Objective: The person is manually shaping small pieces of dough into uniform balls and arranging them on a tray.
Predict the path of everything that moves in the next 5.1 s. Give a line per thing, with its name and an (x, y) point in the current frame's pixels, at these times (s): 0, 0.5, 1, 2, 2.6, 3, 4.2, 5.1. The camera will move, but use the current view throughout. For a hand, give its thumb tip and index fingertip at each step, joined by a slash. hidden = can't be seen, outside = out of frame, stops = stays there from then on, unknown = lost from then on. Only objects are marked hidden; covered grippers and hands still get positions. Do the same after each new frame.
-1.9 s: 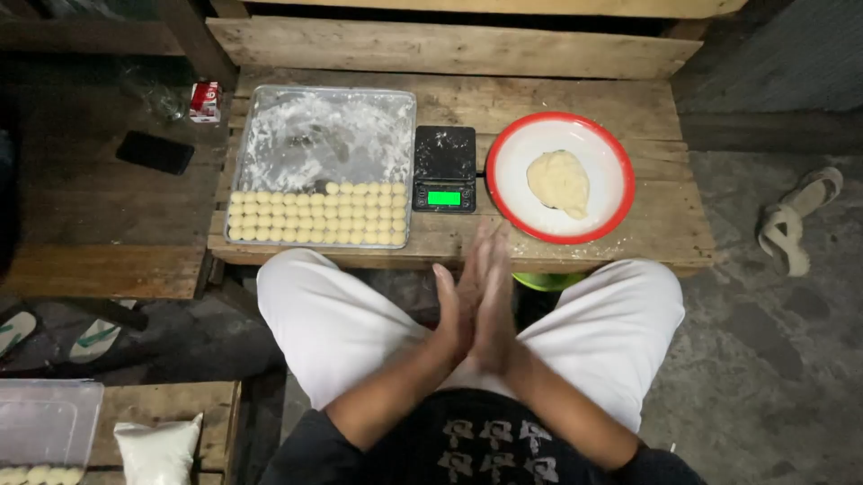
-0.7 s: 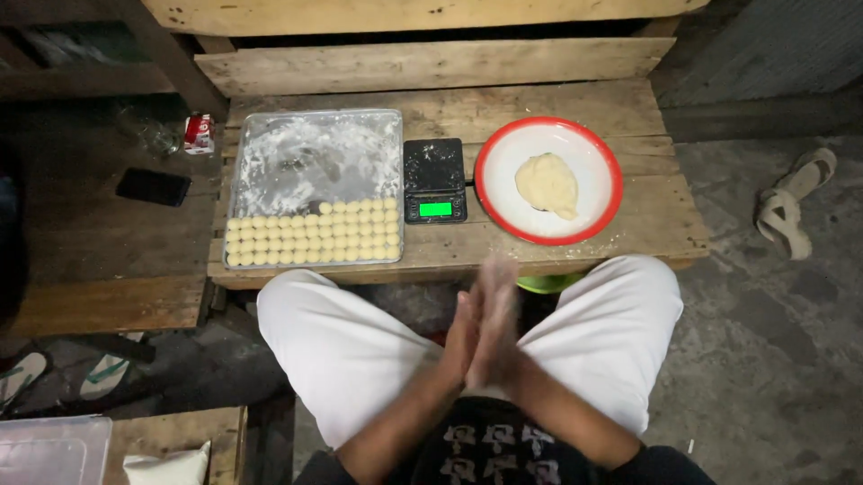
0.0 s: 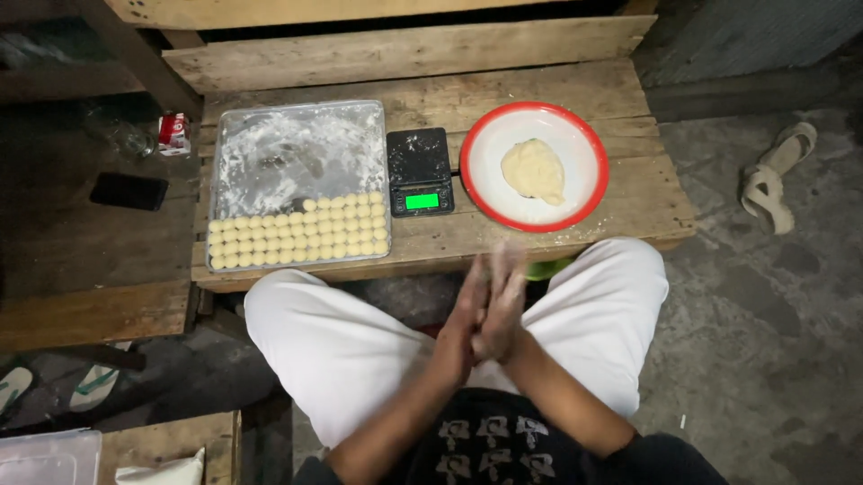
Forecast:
left hand: (455, 295)/(470, 262) (426, 282)/(458, 250) (417, 281)/(425, 273) (290, 202)/(290, 194) (281, 217)/(289, 200) (298, 212)/(310, 205) (520, 250)/(514, 232) (542, 241)/(539, 214)
right hand: (509, 275)/(488, 259) (488, 276)/(511, 240) (509, 264)/(528, 215) (525, 246)/(523, 224) (527, 247)/(528, 225) (567, 237)/(567, 220) (549, 204)/(568, 199) (557, 196)/(566, 181)

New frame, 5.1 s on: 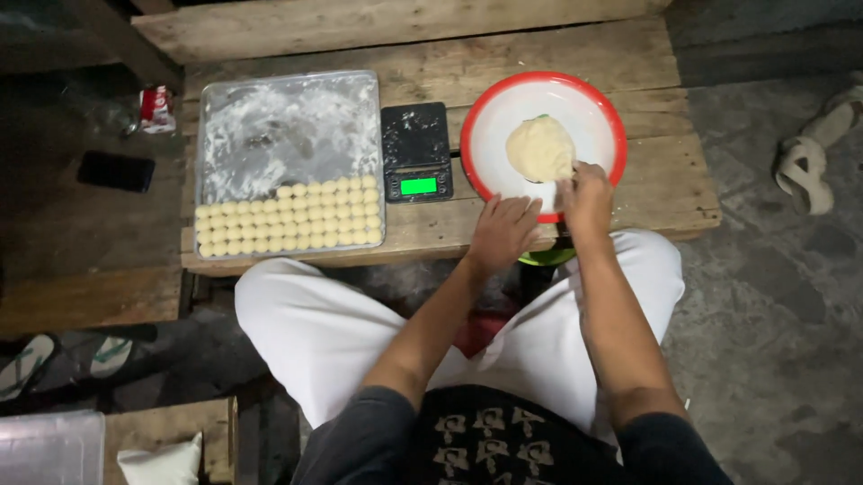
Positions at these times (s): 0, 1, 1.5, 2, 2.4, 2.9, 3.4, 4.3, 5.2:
small dough ball: hidden hidden hidden hidden hidden hidden (655, 183) (548, 176) (505, 198)
left hand: (544, 231)/(542, 201) (540, 224)/(535, 201) (540, 223)/(532, 202) (542, 222)/(535, 202) (553, 192)/(562, 164) (555, 196)/(574, 159) (554, 198)/(569, 159) (551, 171)/(544, 167) (501, 206)/(502, 204)
right hand: (564, 180)/(575, 163) (575, 178)/(582, 171) (575, 180)/(578, 169) (573, 181)/(582, 162) (565, 194)/(574, 184) (575, 191)/(579, 186) (642, 182)/(648, 171) (573, 190)/(595, 144) (513, 197)/(512, 194)

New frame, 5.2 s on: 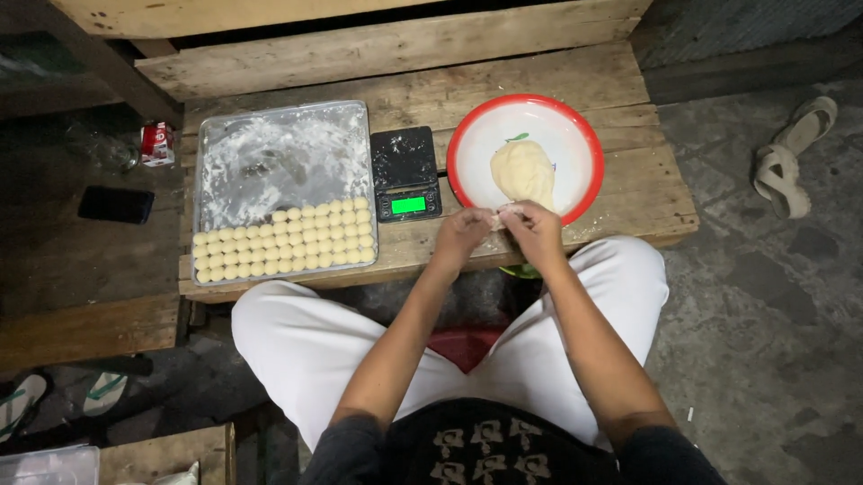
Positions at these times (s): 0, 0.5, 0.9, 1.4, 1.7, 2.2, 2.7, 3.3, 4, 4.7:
small dough ball: (495, 214) hidden hidden hidden hidden (472, 331) (475, 333) (453, 301) (424, 294) (405, 230)
left hand: (491, 223)/(492, 221) (465, 213)/(462, 217) (494, 253)/(500, 244) (481, 304)/(499, 258) (470, 306)/(498, 280) (446, 342)/(483, 288) (481, 331)/(488, 303) (430, 309)/(442, 273) (419, 297)/(412, 275) (398, 169)/(397, 165)
right hand: (502, 214)/(501, 211) (460, 258)/(466, 212) (488, 245)/(496, 198) (506, 309)/(538, 223) (489, 358)/(514, 261) (487, 361)/(523, 267) (517, 330)/(541, 255) (453, 309)/(450, 288) (435, 317)/(441, 273) (453, 292)/(455, 265)

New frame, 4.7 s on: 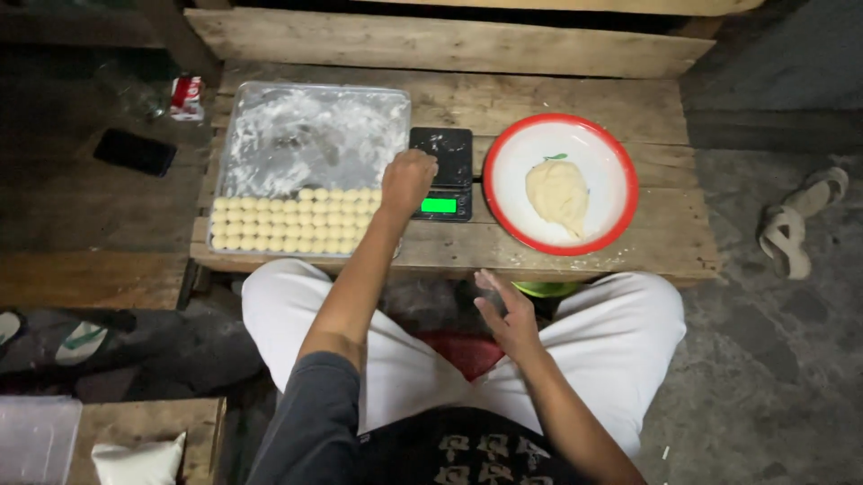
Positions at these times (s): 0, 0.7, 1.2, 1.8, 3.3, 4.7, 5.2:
small dough ball: (377, 245) (302, 195) stops
left hand: (433, 167)/(433, 163) (408, 244)/(410, 247) (409, 222)/(405, 225) (447, 170)/(447, 167) (449, 345)/(497, 297) (463, 303)/(503, 293) (475, 322)/(485, 298)
right hand: (477, 300)/(482, 273) (564, 235)/(589, 229) (584, 228)/(589, 228) (574, 226)/(591, 207) outside/(474, 378) (448, 328)/(492, 278) (506, 324)/(531, 267)

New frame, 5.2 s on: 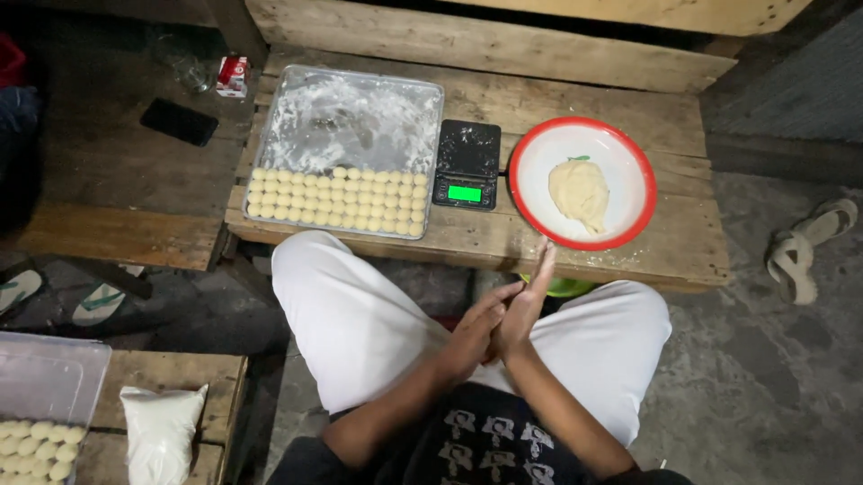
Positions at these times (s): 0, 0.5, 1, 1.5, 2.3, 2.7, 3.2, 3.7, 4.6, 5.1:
left hand: (496, 295)/(507, 275) (349, 192)/(350, 195) (327, 154)/(325, 163) (328, 161)/(326, 164) (524, 259)/(528, 237) (571, 276)/(590, 241) (593, 234)/(612, 197) (585, 229)/(614, 199) stops
right hand: (528, 296)/(553, 248) (571, 279)/(573, 246) (552, 269)/(551, 241) (549, 267)/(549, 241) (586, 232)/(610, 226) (604, 218)/(612, 209) (617, 215)/(621, 209) (605, 220)/(609, 214) (649, 219)/(658, 210) (624, 229)/(654, 203)

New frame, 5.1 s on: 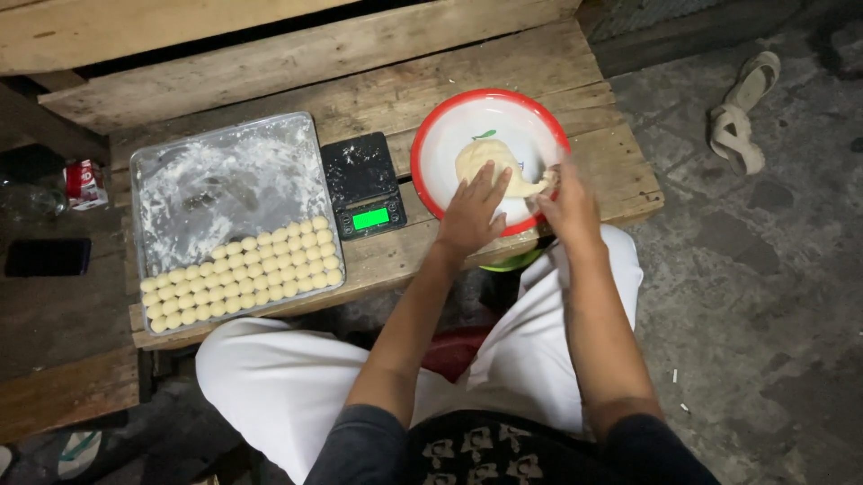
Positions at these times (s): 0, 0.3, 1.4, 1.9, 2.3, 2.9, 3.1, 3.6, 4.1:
left hand: (503, 217)/(511, 172) (502, 216)/(508, 173) (475, 193)/(475, 182) (363, 172)/(362, 161) (362, 170)/(354, 155) (419, 303)/(423, 295) (419, 296)/(422, 284) (428, 296)/(430, 286) (426, 295)/(428, 282)
right hand: (537, 198)/(557, 161) (539, 202)/(543, 200) (503, 198)/(500, 166) (524, 184)/(535, 157) (511, 187)/(528, 156) (515, 172)/(516, 174) (506, 176)/(508, 178) (496, 182)/(500, 180) (526, 167)/(537, 154)

